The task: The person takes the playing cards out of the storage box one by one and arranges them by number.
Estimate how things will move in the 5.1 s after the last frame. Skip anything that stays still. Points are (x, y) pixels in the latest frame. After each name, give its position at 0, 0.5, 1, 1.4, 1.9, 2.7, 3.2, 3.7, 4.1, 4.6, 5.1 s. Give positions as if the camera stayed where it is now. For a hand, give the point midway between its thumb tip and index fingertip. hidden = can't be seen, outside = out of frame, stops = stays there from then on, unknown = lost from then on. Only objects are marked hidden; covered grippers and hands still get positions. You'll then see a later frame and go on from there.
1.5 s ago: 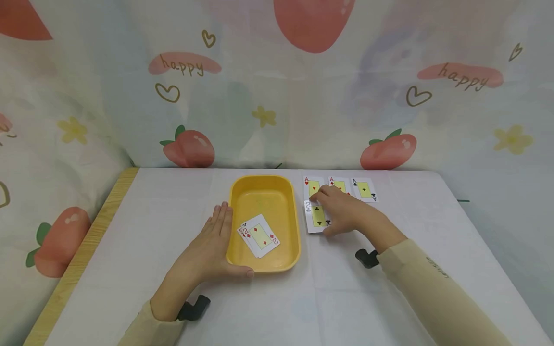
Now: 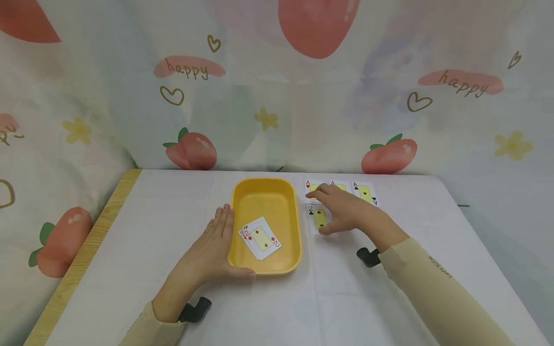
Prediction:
two of diamonds playing card: (261, 237) (261, 237) (261, 237) (261, 237) (261, 238) (262, 239) (263, 235) (267, 229) (272, 225) (278, 220) (286, 208)
right hand: (322, 213) (304, 215) (287, 223) (278, 231) (270, 238) (270, 241) (269, 238) (271, 233) (276, 229) (283, 223) (292, 211)

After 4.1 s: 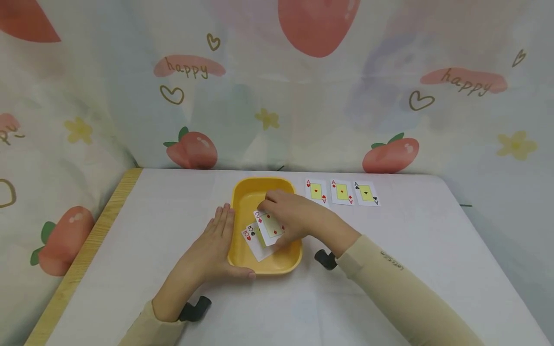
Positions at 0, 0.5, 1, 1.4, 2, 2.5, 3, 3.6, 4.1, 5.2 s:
two of diamonds playing card: (272, 225) (278, 220) (286, 208) (297, 207) (315, 208) (330, 213) (350, 214) (355, 218) (351, 223) (348, 218)
right hand: (276, 229) (283, 223) (292, 210) (303, 208) (320, 210) (336, 213) (354, 216) (359, 220) (355, 225) (351, 219)

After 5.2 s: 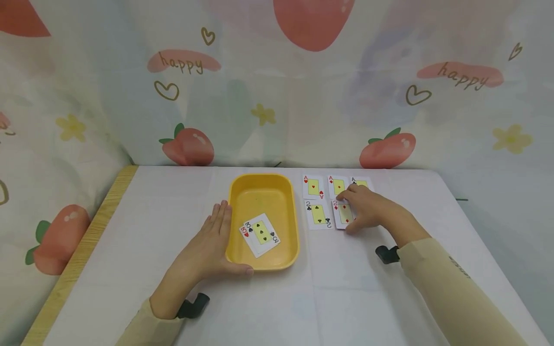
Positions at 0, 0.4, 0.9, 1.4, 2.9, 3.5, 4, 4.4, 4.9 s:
right hand: (349, 215) (349, 215) (350, 215) (330, 211) (269, 235) (269, 234) (269, 236) (268, 237) (266, 239)

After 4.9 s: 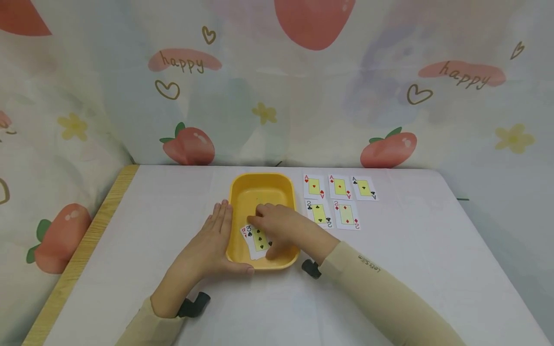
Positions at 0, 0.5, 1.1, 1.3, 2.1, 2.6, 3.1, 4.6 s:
three of spades playing card: (261, 239) (260, 241) (261, 235) (260, 237) (258, 240) (258, 242) (258, 239) (302, 214)
right hand: (267, 239) (263, 243) (265, 233) (265, 233) (261, 244) (262, 247) (261, 242) (307, 214)

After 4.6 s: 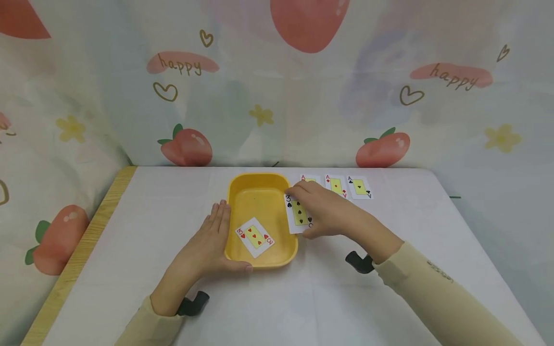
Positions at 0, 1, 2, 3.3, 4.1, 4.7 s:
three of spades playing card: (299, 212) (323, 235) (324, 248) stops
right hand: (304, 213) (325, 235) (325, 249) (297, 227) (271, 233) (263, 239)

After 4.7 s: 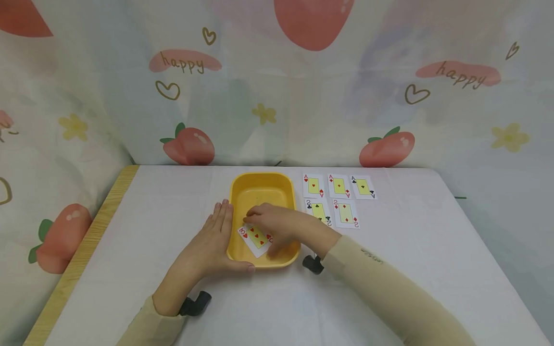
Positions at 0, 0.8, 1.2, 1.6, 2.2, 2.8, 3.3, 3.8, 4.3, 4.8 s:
three of hearts playing card: (257, 236) (259, 242) (261, 240) (265, 236) (275, 227) (294, 218) (315, 221) (336, 225) (344, 231) (352, 242)
right hand: (265, 239) (265, 245) (268, 242) (269, 238) (280, 228) (301, 217) (323, 220) (340, 225) (348, 232) (354, 241)

